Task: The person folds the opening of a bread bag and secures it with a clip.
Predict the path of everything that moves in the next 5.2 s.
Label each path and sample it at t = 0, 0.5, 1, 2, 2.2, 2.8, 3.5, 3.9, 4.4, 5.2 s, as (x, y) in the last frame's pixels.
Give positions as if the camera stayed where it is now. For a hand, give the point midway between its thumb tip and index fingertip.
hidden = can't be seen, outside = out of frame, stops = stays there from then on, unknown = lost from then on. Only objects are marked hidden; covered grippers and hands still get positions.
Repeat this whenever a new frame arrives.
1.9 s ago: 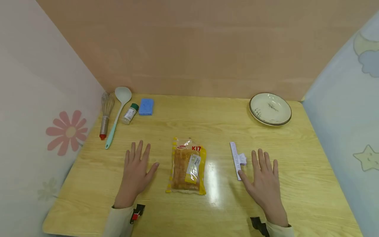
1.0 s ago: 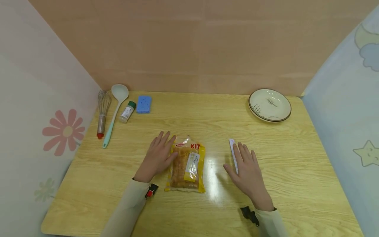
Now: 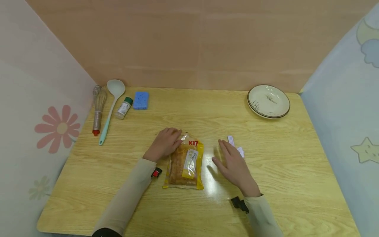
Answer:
right hand: (219, 150) (213, 146) (210, 142) (205, 144) (204, 145) (203, 146) (204, 146) (203, 144) (202, 142) (200, 144)

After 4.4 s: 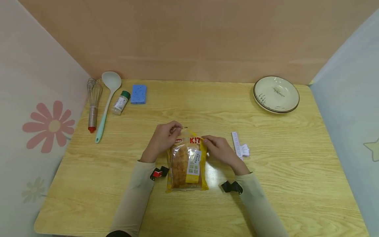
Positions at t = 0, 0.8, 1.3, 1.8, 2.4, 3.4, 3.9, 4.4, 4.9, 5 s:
left hand: (184, 129) (190, 134) stops

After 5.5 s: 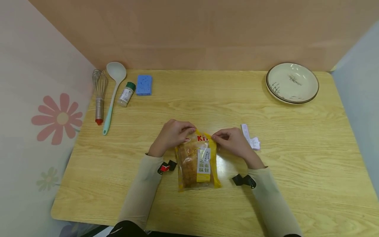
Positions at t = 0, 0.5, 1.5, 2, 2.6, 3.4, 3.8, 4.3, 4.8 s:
lavender bag clip: (249, 143) (249, 143) (249, 145) (249, 144) (250, 138) (247, 133) (246, 132) (240, 129) (230, 133)
right hand: (216, 138) (246, 124) (259, 140) (259, 140) (259, 134) (256, 127) (254, 128) (249, 124) (238, 130)

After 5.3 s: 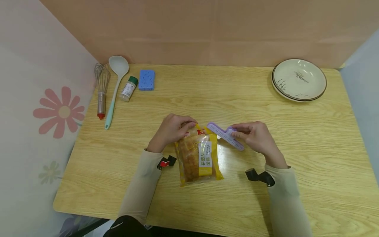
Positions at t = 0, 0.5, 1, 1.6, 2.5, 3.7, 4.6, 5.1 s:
yellow bread bag: (198, 154) (199, 154) (200, 154) (201, 152) (202, 150) (208, 147) stops
lavender bag clip: (227, 136) (226, 138) (224, 139) (225, 137) (227, 136) (229, 131) (228, 127) (225, 127)
right hand: (235, 133) (234, 135) (230, 135) (232, 133) (235, 132) (237, 124) (236, 121) (233, 122)

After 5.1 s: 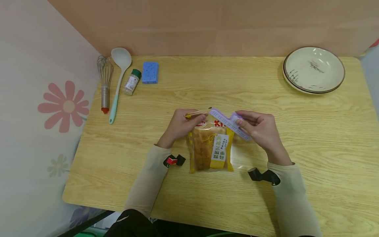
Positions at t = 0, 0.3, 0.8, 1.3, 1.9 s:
left hand: (209, 116) (209, 118) (215, 123) (214, 122) (211, 120)

